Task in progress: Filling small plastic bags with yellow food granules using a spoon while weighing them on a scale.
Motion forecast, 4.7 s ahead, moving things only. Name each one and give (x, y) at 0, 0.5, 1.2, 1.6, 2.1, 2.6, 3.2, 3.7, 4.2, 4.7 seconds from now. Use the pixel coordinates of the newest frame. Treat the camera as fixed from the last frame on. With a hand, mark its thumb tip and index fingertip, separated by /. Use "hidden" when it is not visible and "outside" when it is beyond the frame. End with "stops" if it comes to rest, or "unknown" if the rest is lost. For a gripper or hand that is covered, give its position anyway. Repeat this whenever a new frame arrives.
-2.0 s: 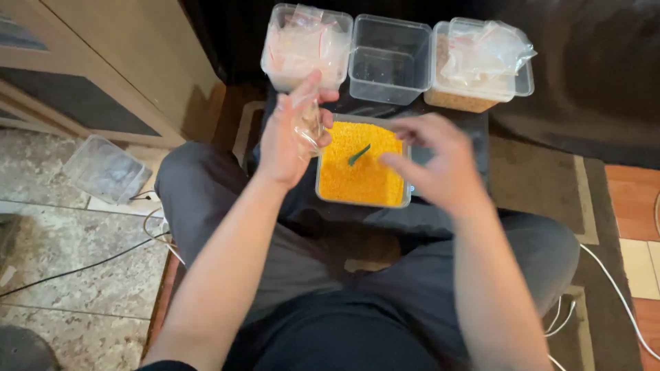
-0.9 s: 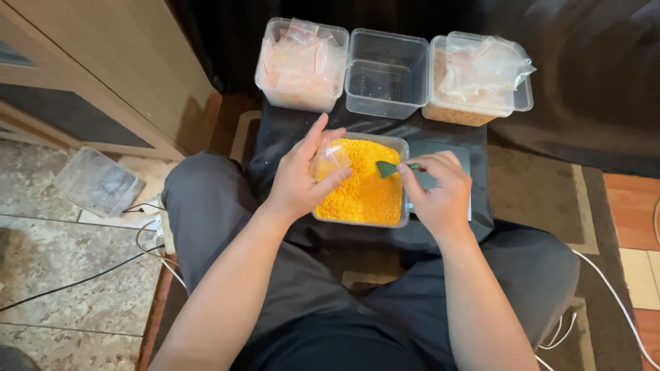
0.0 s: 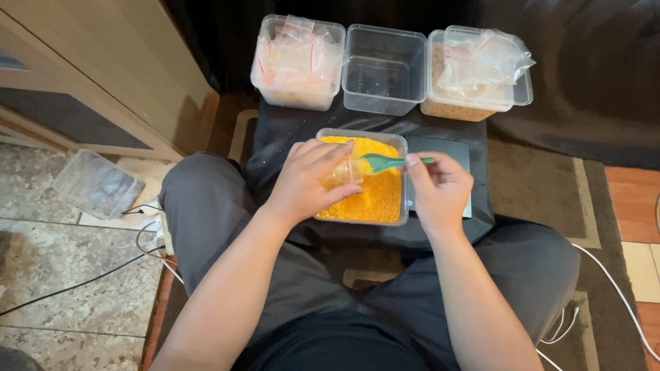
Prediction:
small clear plastic bag: (341, 172) (337, 178) (343, 179) (342, 179) (328, 160) (326, 155) (343, 170) (320, 152) (311, 142) (306, 138)
green plastic spoon: (392, 162) (368, 179) (366, 178) (365, 174) (393, 159) (393, 165) (385, 164) (388, 154) (360, 183) (345, 143)
left hand: (359, 188)/(354, 146) (361, 188)/(357, 147) (365, 191)/(362, 155) (364, 189)/(362, 158) (345, 164)/(338, 130) (345, 164)/(329, 126) (357, 182)/(352, 149) (340, 158)/(327, 125) (329, 150)/(317, 120) (324, 145)/(312, 118)
right hand: (410, 158)/(407, 157) (373, 182)/(371, 180) (376, 179)/(375, 180) (377, 178)/(372, 176) (415, 152)/(407, 158) (403, 161)/(399, 168) (405, 162)/(398, 166) (414, 158)/(409, 159) (373, 178)/(374, 184) (353, 156)/(352, 151)

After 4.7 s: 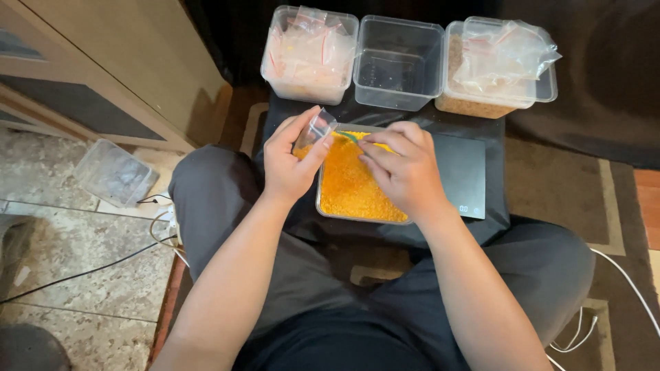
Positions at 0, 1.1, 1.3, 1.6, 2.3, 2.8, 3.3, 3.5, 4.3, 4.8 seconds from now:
small clear plastic bag: (313, 133) (316, 134) (316, 134) (315, 135) (317, 136) (318, 136) (329, 148) (337, 154) (345, 171) (348, 166)
green plastic spoon: (354, 139) (375, 150) (364, 178) (379, 170) (383, 166) (399, 161) (396, 166) (397, 166) (379, 163) (385, 171)
left hand: (332, 140)/(321, 112) (332, 138)/(322, 112) (332, 138)/(322, 113) (331, 138)/(322, 114) (333, 141)/(323, 115) (335, 142)/(325, 115) (349, 154)/(337, 123) (355, 163)/(347, 131) (364, 181)/(364, 149) (363, 178)/(360, 143)
right hand: (362, 152)/(360, 147) (392, 166)/(383, 160) (379, 189)/(372, 186) (398, 176)/(394, 174) (395, 172)/(392, 172) (412, 163)/(409, 165) (409, 168)/(404, 172) (414, 167)/(405, 171) (395, 165)/(387, 164) (395, 169)/(394, 174)

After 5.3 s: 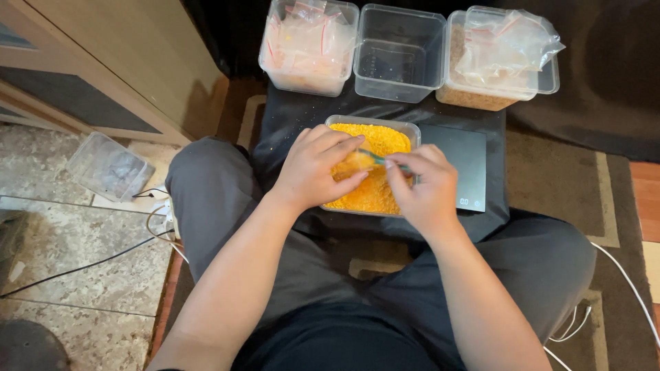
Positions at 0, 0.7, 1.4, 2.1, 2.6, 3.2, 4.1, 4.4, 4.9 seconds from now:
small clear plastic bag: (351, 163) (346, 157) (350, 162) (346, 157) (346, 158) (351, 163) (336, 148) (346, 157) (351, 164)
green plastic spoon: (379, 160) (386, 163) (394, 158) (379, 165) (399, 160) (379, 160) (382, 167) (404, 156) (385, 164)
left hand: (367, 173)/(365, 142) (361, 169)/(359, 136) (365, 175)/(364, 144) (362, 169)/(360, 136) (362, 168)/(360, 136) (365, 175)/(363, 144) (356, 156)/(347, 118) (363, 167)/(359, 134) (366, 176)/(364, 144)
right hand: (393, 160)/(386, 159) (396, 163)/(395, 166) (413, 156)/(404, 158) (389, 165)/(389, 169) (410, 154)/(406, 158) (390, 159)/(386, 160) (392, 163)/(391, 169) (419, 152)/(414, 156) (396, 161)/(393, 167)

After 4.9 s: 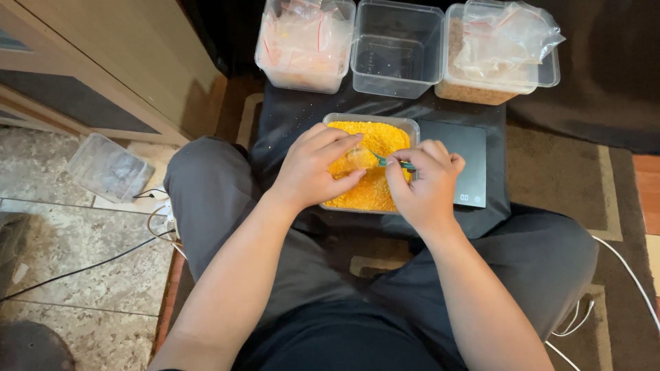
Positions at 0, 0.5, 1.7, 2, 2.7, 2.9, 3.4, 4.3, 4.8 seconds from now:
small clear plastic bag: (349, 162) (348, 158) (348, 159) (349, 162) (351, 160) (351, 162) (345, 157) (339, 164) (333, 170)
green plastic spoon: (384, 161) (395, 150) (390, 157) (387, 156) (403, 153) (388, 156) (385, 165) (410, 156) (425, 165)
left hand: (364, 173)/(362, 141) (363, 173)/(361, 139) (360, 171)/(360, 137) (363, 172)/(364, 141) (362, 175)/(364, 141) (363, 173)/(364, 142) (360, 168)/(360, 137) (354, 176)/(352, 141) (348, 180)/(346, 147)
right hand: (394, 158)/(391, 164) (412, 150)/(407, 155) (407, 157)/(406, 159) (405, 154)/(401, 158) (420, 150)/(416, 152) (402, 155)/(400, 158) (396, 162)/(396, 168) (425, 157)/(421, 156) (436, 169)/(439, 165)

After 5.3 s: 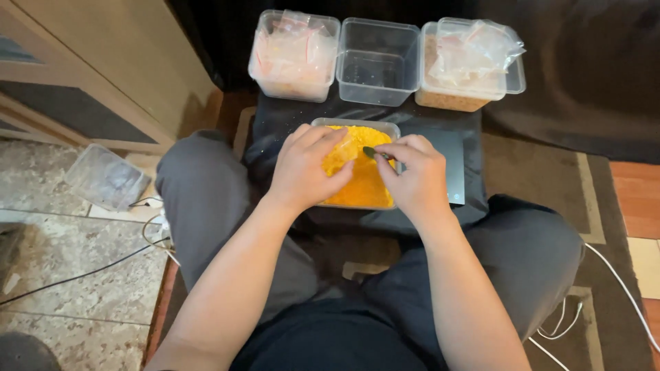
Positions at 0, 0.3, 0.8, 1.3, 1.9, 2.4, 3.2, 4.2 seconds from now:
green plastic spoon: (377, 154) (370, 151) (361, 157) (383, 148) (378, 144) (385, 150) (370, 159) (391, 144)
left hand: (355, 163)/(347, 132) (349, 162)/(341, 133) (350, 168)/(346, 140) (349, 168)/(345, 139) (349, 167)/(346, 138) (350, 167)/(345, 138) (351, 169)/(346, 141) (342, 169)/(336, 139)
right hand: (381, 153)/(377, 149) (379, 147)/(375, 146) (365, 158)/(364, 158) (396, 139)/(394, 141) (394, 139)/(390, 138) (399, 140)/(395, 145) (376, 151)/(376, 154) (407, 137)/(402, 139)

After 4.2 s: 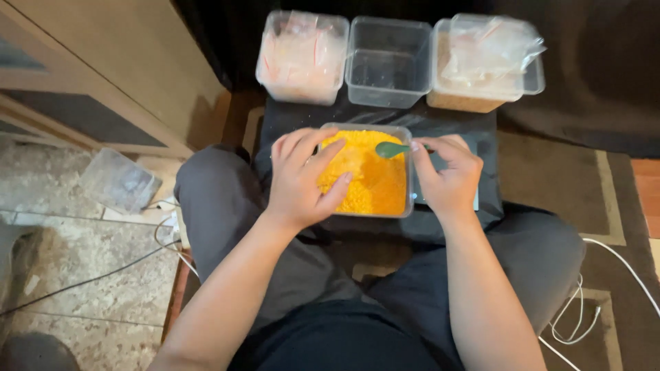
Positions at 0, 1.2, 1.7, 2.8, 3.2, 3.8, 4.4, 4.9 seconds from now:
small clear plastic bag: (340, 167) (341, 167) (341, 167) (356, 168) (342, 162) stops
green plastic spoon: (402, 148) (403, 153) (407, 147) (437, 145) (421, 155) (394, 161) (392, 161) (398, 156)
left hand: (351, 176)/(346, 144) (337, 241)/(340, 212) (332, 202)/(341, 158) (371, 183)/(367, 144) (355, 177)/(349, 145) (358, 179)/(353, 147) stops
right hand: (418, 142)/(414, 144) (425, 148)/(417, 149) (424, 143)/(424, 147) (464, 136)/(465, 146) (447, 151)/(446, 157) (406, 155)/(403, 163) (403, 158)/(401, 162) (409, 158)/(406, 159)

